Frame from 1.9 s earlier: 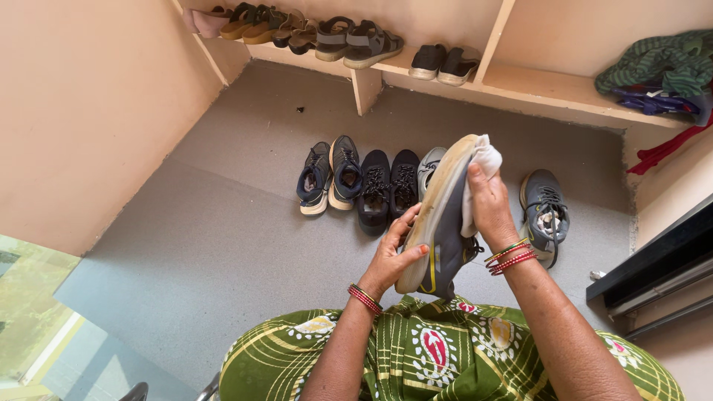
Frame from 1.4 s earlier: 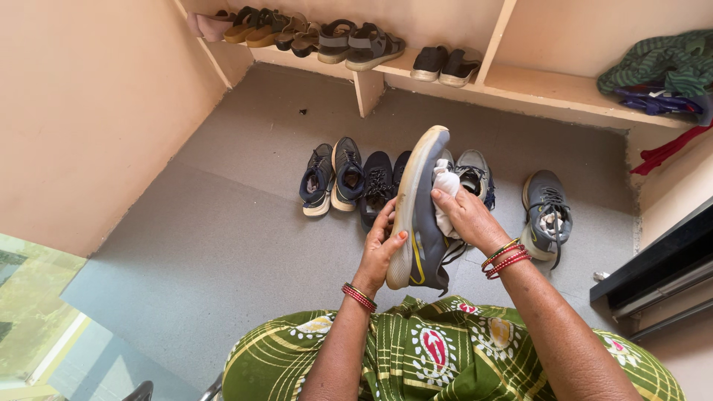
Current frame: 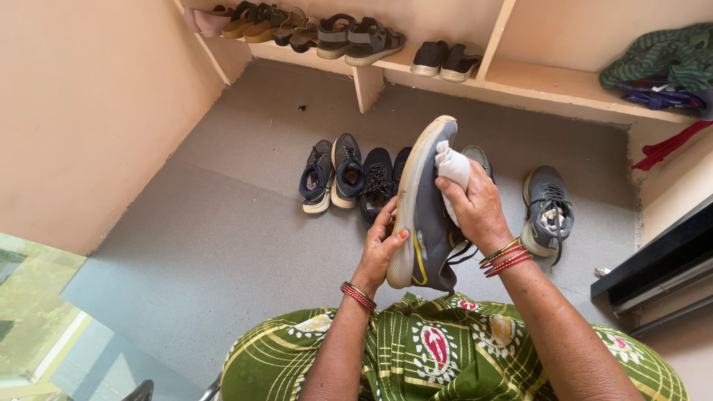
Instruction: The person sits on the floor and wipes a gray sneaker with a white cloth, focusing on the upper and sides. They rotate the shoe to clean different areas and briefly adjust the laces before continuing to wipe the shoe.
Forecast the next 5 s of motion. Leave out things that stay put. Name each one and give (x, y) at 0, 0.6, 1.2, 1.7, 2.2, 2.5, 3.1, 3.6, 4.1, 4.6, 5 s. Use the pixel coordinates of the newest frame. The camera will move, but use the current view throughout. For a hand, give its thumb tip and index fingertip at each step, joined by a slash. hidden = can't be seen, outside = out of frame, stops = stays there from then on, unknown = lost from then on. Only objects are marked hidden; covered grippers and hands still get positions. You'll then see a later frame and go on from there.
gray sneaker with yellow stripe and green insole: (424, 208) (429, 202) (385, 200) (383, 216) (371, 240) (375, 235) (359, 218) (341, 245) stops
gray sneaker with yellow stripe and stuffing inside: (547, 212) (547, 212) (547, 212) (547, 212) (547, 212) (547, 212) (547, 212) (547, 212) (539, 180) (539, 177) (524, 125)
white cloth: (451, 168) (469, 174) (439, 196) (425, 204) (384, 221) (380, 221) (376, 218) (395, 206) (528, 206) (519, 213) (515, 171)
left hand: (406, 233)/(401, 198) (394, 223)/(400, 200) (363, 218)/(369, 200) (371, 226)/(356, 212) (376, 244)/(368, 244) (377, 245)/(371, 237) (367, 237)/(357, 229) (389, 221)/(380, 210) (418, 216)/(413, 205) (428, 216)/(428, 203) (445, 210)/(444, 198)
right hand: (441, 181)/(448, 166) (466, 167)/(445, 175) (426, 216)/(417, 201) (417, 227)/(418, 202) (393, 238)/(390, 219) (391, 230)/(389, 218) (375, 235)/(382, 215) (393, 218)/(402, 201) (521, 207)/(535, 200) (529, 214)/(527, 203) (512, 184)/(522, 169)

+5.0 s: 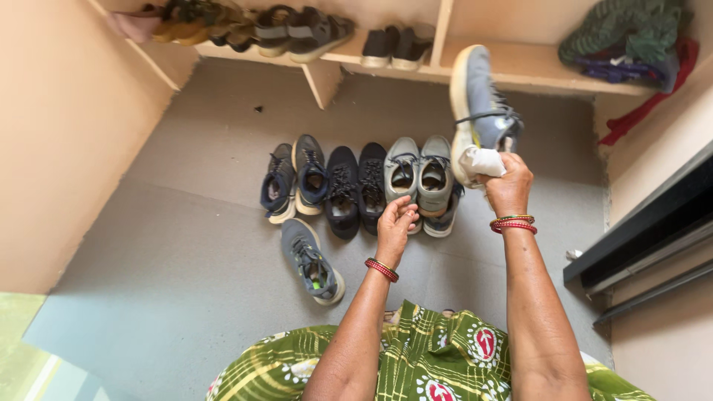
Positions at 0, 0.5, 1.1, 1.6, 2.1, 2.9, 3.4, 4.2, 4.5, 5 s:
gray sneaker with yellow stripe and stuffing inside: (483, 116) (360, 229) (339, 377) (351, 313) (336, 301) (312, 284) (364, 296) (381, 315) (359, 295) (364, 296)
white cloth: (481, 164) (404, 219) (375, 209) (374, 212) (383, 209) (407, 274) (380, 195) (412, 181) (382, 224) (469, 198)
left hand: (411, 212)/(410, 198) (375, 198)/(362, 181) (380, 264)/(332, 217) (380, 274)/(365, 224) (383, 265)/(322, 218) (365, 253)/(299, 220) (393, 268)/(375, 221) (389, 277)/(386, 228) (370, 261)/(364, 221) (375, 262)/(367, 221)
right hand: (479, 178)/(488, 160) (413, 237)/(407, 215) (372, 231)/(396, 184) (378, 225)/(380, 187) (393, 219)/(391, 189) (397, 282)/(402, 257) (381, 221)/(402, 171) (405, 201)/(425, 160) (393, 246)/(386, 211) (477, 207)/(484, 184)

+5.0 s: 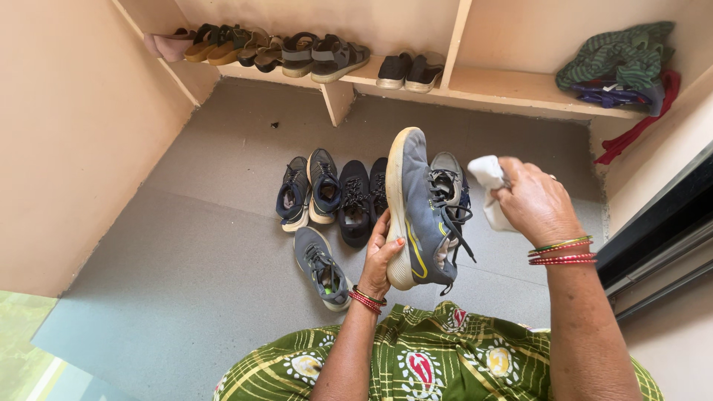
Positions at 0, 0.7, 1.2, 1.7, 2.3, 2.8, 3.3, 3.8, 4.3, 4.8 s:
gray sneaker with yellow stripe and stuffing inside: (420, 212) (441, 225) (431, 223) (426, 220) (434, 229) (439, 233) (439, 228) (413, 211) (423, 215) (410, 209)
white cloth: (488, 180) (458, 154) (430, 167) (419, 176) (437, 167) (450, 159) (470, 151) (416, 184) (449, 161) (422, 192)
left hand: (401, 240)/(393, 208) (423, 256)/(417, 212) (418, 253)/(410, 209) (416, 247)/(407, 207) (422, 253)/(414, 212) (420, 256)/(417, 213) (416, 254)/(416, 213) (396, 240)/(392, 204) (397, 247)/(401, 210) (390, 240)/(390, 206)
right hand: (495, 187)/(501, 168) (459, 164)/(468, 133) (437, 182)/(430, 161) (422, 196)/(412, 178) (441, 183)/(435, 162) (457, 169)/(454, 145) (466, 161)/(484, 134) (432, 199)/(420, 176) (449, 173)/(458, 136) (439, 205)/(427, 182)

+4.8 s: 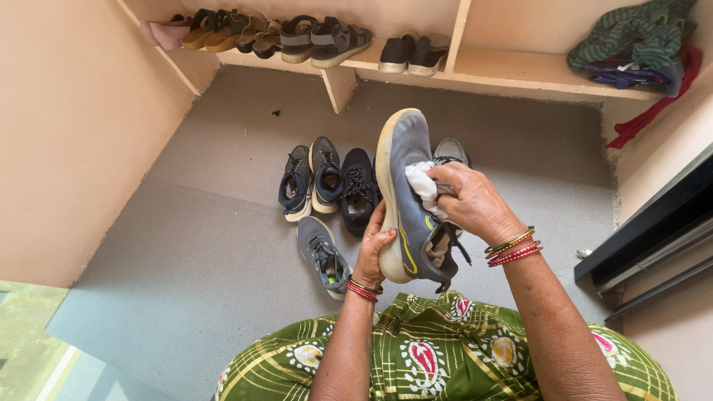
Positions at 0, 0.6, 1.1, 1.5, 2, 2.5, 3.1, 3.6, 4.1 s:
gray sneaker with yellow stripe and stuffing inside: (412, 200) (412, 198) (401, 196) (413, 196) (407, 193) (390, 190) (387, 188) (395, 191) (401, 191)
white cloth: (423, 184) (409, 183) (405, 213) (398, 167) (394, 181) (385, 204) (388, 218) (405, 180) (408, 185)
left hand: (392, 232)/(392, 197) (402, 221)/(388, 192) (394, 216)/(370, 192) (407, 221)/(386, 191) (400, 227)/(375, 193) (389, 216)/(359, 194) (373, 213)/(353, 195) (377, 213)/(374, 191) (379, 217)/(381, 193)
right hand: (441, 197)/(429, 173) (418, 200)/(411, 181) (415, 221)/(409, 214) (414, 196)/(399, 163) (408, 198)/(396, 178) (399, 217)/(393, 204) (400, 230)/(398, 216) (412, 196)/(416, 169) (407, 201)/(411, 173)

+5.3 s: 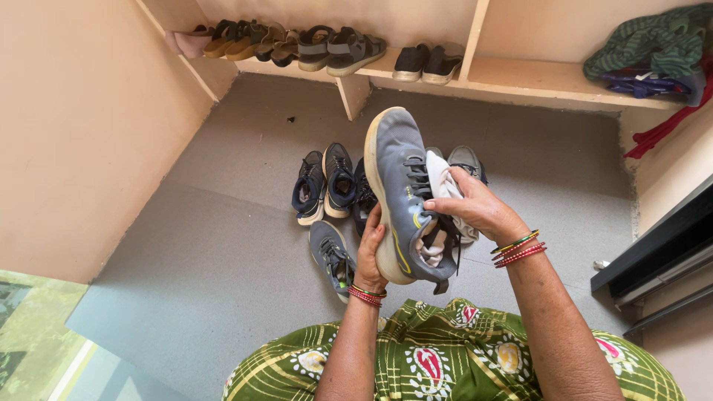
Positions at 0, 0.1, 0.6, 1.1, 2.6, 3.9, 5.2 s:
gray sneaker with yellow stripe and stuffing inside: (405, 197) (414, 196) (426, 218) (420, 216) (399, 214) (391, 202) (385, 198)
white cloth: (443, 184) (446, 173) (430, 178) (420, 169) (404, 162) (382, 214) (381, 222)
left hand: (381, 224)/(388, 201) (389, 221)/(387, 197) (422, 229)/(407, 205) (398, 224)/(402, 205) (374, 225)/(378, 204) (357, 222)/(372, 215) (356, 224)/(369, 217)
right hand: (428, 202)/(431, 181) (432, 198)/(437, 178) (441, 196)/(439, 173) (418, 187)/(425, 165) (400, 187)/(394, 164) (389, 236)/(377, 212) (392, 246)/(379, 223)

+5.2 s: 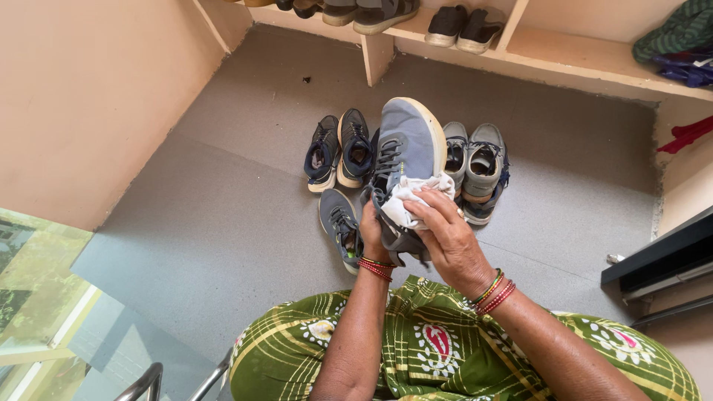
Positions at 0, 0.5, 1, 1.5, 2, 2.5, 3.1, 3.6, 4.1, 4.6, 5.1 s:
gray sneaker with yellow stripe and stuffing inside: (408, 175) (393, 177) (383, 174) (387, 175) (437, 181) (463, 169) (477, 172) (560, 120) (494, 144) (468, 164) (502, 145)
white cloth: (412, 199) (420, 188) (425, 193) (407, 205) hidden hidden hidden hidden (539, 164) (510, 179) (544, 166)
left hand: (374, 199)/(389, 193) (363, 200)/(381, 193) (363, 192)/(375, 185) (366, 198)/(365, 173) (390, 203)/(407, 199) (399, 199)/(405, 170) (397, 197)/(415, 201) (364, 187)/(377, 183) (424, 195)/(419, 178) (427, 197)/(425, 191) (406, 195)/(404, 190)
right hand: (421, 226)/(410, 200) (423, 216)/(420, 184) (429, 216)/(425, 193) (419, 229)/(408, 207) (461, 181)/(451, 168) (482, 176)/(477, 156) (500, 170)/(485, 158) (559, 147)/(596, 114) (484, 182)/(553, 125) (470, 190)/(508, 140) (502, 169)/(542, 124)

